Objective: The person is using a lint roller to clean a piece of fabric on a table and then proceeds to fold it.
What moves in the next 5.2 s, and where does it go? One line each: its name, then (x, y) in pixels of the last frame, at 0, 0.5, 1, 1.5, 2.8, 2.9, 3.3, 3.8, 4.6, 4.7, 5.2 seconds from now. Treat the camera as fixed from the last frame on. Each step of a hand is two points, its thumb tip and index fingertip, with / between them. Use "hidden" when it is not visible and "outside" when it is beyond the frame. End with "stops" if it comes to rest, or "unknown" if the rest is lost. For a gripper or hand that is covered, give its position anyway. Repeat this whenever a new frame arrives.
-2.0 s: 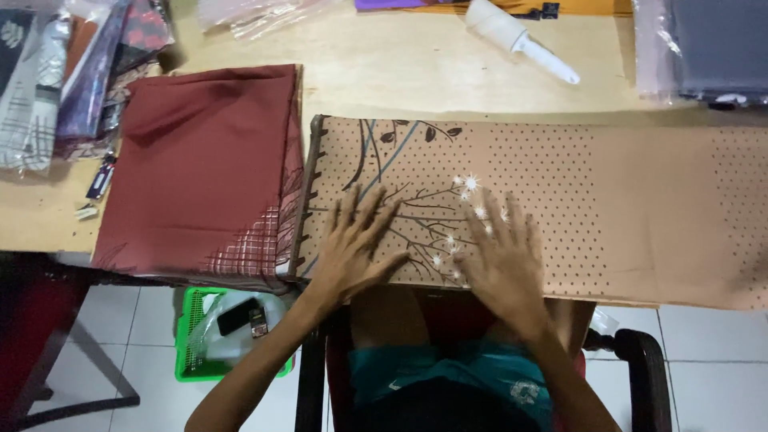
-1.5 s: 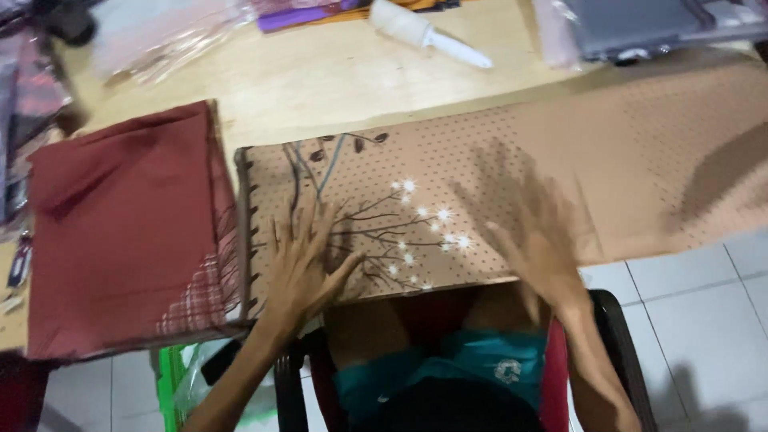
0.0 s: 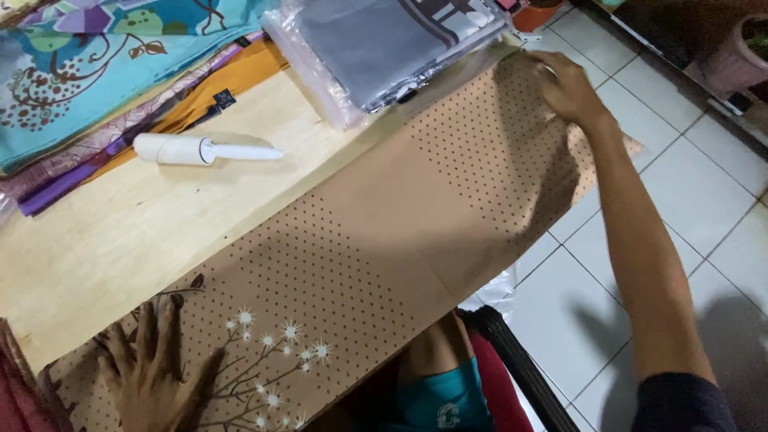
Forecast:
white lint roller: (194, 150) (194, 150) (194, 150) (204, 146) (14, 351) (17, 402) outside (331, 413) (378, 386) (401, 381) outside
left hand: (219, 350)/(170, 300) (219, 348)/(169, 299) (196, 365)/(136, 321) outside/(139, 422) outside outside outside/(117, 422) outside/(101, 422) outside/(123, 431) stops
right hand: (538, 68)/(527, 52) (527, 49)/(520, 48) outside/(510, 5) (218, 157)/(235, 139) (88, 345)/(67, 330) (108, 406)/(89, 379) outside outside (390, 423)/(383, 426) (410, 416)/(398, 417) outside

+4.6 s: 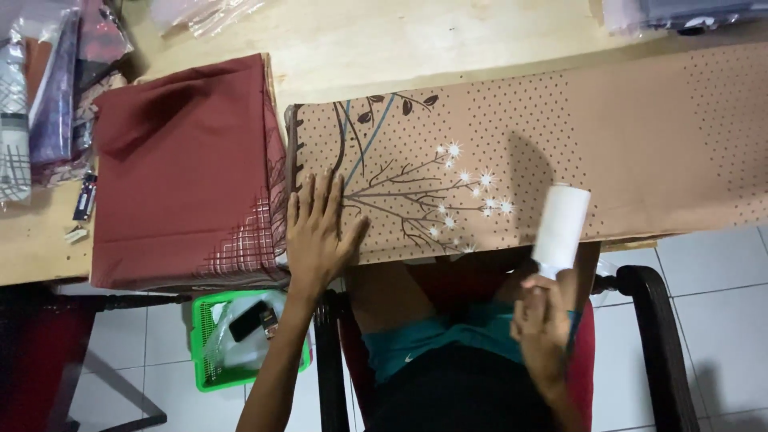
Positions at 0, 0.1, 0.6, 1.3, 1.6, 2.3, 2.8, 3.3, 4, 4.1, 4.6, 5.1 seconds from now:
white lint roller: (557, 248) (581, 254) (449, 255) (383, 141) (391, 135) (439, 112) (469, 106) (453, 117) (433, 238) (427, 248) (671, 238) (582, 233)
left hand: (366, 218)/(338, 173) (366, 217)/(338, 172) (365, 214)/(339, 171) (353, 132)/(342, 97) (350, 132)/(334, 98) (348, 131)/(336, 91) (361, 136)/(362, 95) (365, 146)/(350, 104) (401, 215)/(384, 163) (402, 225)/(385, 168) (406, 220)/(385, 165) (406, 221)/(383, 163)
right hand: (532, 290)/(523, 290) (550, 296)/(542, 290) (449, 304)/(434, 296) (395, 197)/(384, 188) (401, 184)/(390, 180) (446, 159)/(437, 163) (464, 170)/(450, 161) (465, 166)/(449, 159) (434, 301)/(422, 302) (433, 299)/(421, 304) (635, 283)/(623, 281) (571, 290)/(559, 281)

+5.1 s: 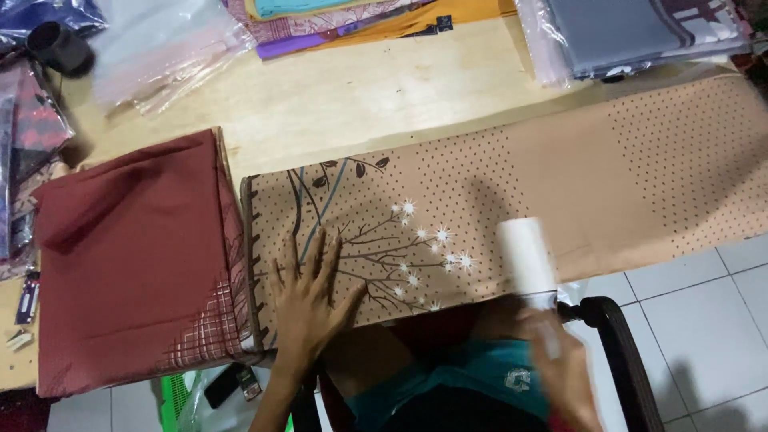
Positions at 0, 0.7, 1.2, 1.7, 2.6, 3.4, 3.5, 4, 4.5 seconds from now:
white lint roller: (534, 280) (336, 275) (279, 178) (294, 158) (428, 166) (394, 290) (419, 283) (565, 265) (475, 291)
left hand: (365, 288)/(336, 232) (343, 343)/(312, 302) (346, 346)/(315, 302) (295, 301)/(283, 278) (289, 210)/(272, 175) (352, 282)/(328, 234) (353, 282)/(327, 234) (354, 282)/(329, 234) (360, 286)/(330, 233)
right hand: (534, 330)/(522, 322) (375, 281)/(359, 265) (303, 180)/(302, 167) (323, 196)/(324, 167) (427, 211)/(420, 209) (407, 339)/(396, 333) (430, 331)/(419, 322) (555, 307)/(540, 306) (483, 338)/(472, 329)

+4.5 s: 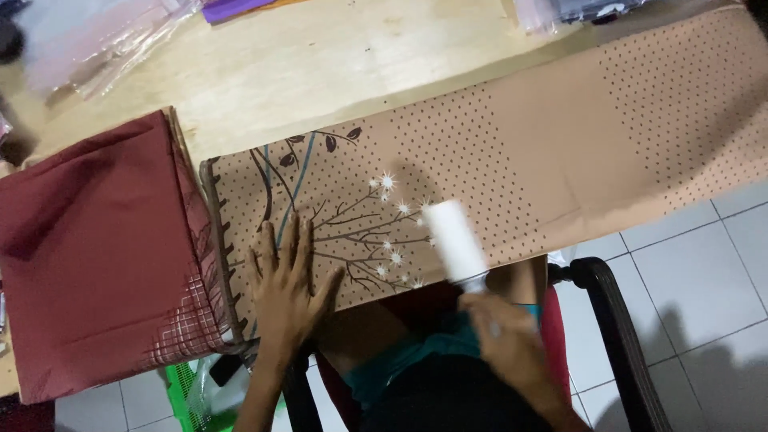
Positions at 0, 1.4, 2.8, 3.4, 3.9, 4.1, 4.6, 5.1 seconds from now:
white lint roller: (466, 264) (429, 143) (244, 144) (315, 275) (381, 281) (463, 260) (560, 229) (313, 185)
left hand: (343, 270)/(306, 217) (288, 179)/(273, 143) (345, 341)/(314, 301) (228, 274)/(222, 245) (260, 270)/(256, 249) (273, 266)/(268, 247) (290, 238)/(273, 213) (277, 176)/(250, 144)
right hand: (474, 311)/(463, 303) (430, 192)/(420, 186) (273, 144)/(267, 128) (357, 320)/(335, 308) (389, 327)/(377, 333) (461, 304)/(449, 305) (532, 315)/(516, 279) (327, 235)/(318, 225)

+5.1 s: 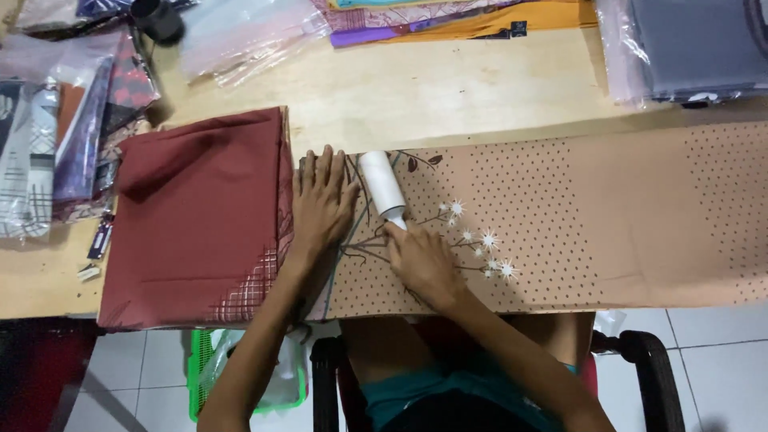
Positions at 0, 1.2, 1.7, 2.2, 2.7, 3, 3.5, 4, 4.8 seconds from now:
white lint roller: (389, 199) (413, 294) (563, 284) (562, 312) (536, 301) (662, 312) (466, 204) (523, 183) (534, 281)
left hand: (358, 185)/(343, 153) (355, 187)/(335, 150) (360, 188)/(339, 150) (404, 230)/(375, 180) (429, 271)/(409, 215) (426, 268)/(409, 216) (435, 201)/(430, 159) (428, 200)/(417, 152) (454, 249)/(444, 199)
right hand: (391, 246)/(382, 235) (421, 344)/(407, 342) (558, 326)/(540, 324) (574, 360)/(533, 351) (539, 344)/(521, 343) (652, 351)/(634, 342) (469, 241)/(480, 229) (524, 216)/(534, 198) (535, 322)/(551, 310)

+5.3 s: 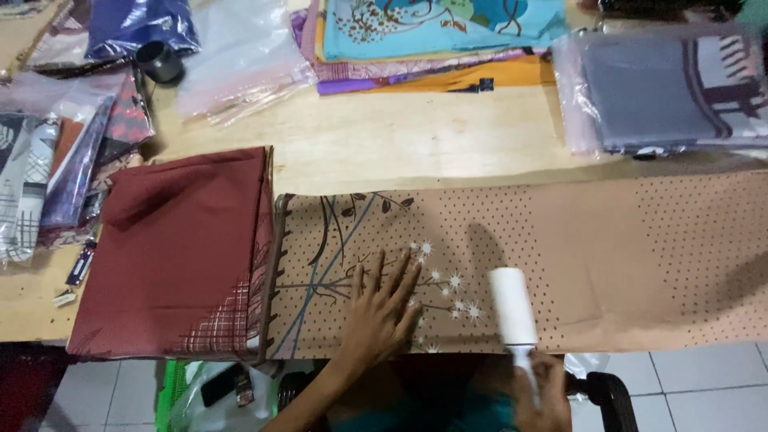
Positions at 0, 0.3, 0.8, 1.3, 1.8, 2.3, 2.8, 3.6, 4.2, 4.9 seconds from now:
white lint roller: (518, 331) (616, 345) (560, 326) (492, 269) (513, 254) (599, 252) (511, 221) (575, 220) (567, 181) (265, 141)
tan dotted fabric with tree print: (562, 265) (562, 265) (562, 265) (562, 265) (562, 265) (562, 265) (562, 265) (562, 265) (557, 265) (548, 273)
left hand: (424, 306)/(418, 260) (426, 309)/(419, 262) (424, 307)/(418, 261) (406, 253)/(400, 212) (403, 259)/(396, 205) (400, 255)/(393, 205) (401, 257)/(394, 207) (382, 246)/(376, 194) (302, 182)/(289, 189) (302, 231)/(267, 197)
right hand: (521, 371)/(531, 365) (600, 380)/(618, 388) (549, 366)/(562, 357) (484, 309)/(480, 299) (510, 291)/(501, 284) (589, 287)/(574, 277) (505, 259)/(500, 250) (568, 245)/(562, 238) (533, 225)/(521, 213) (282, 193)/(276, 190)

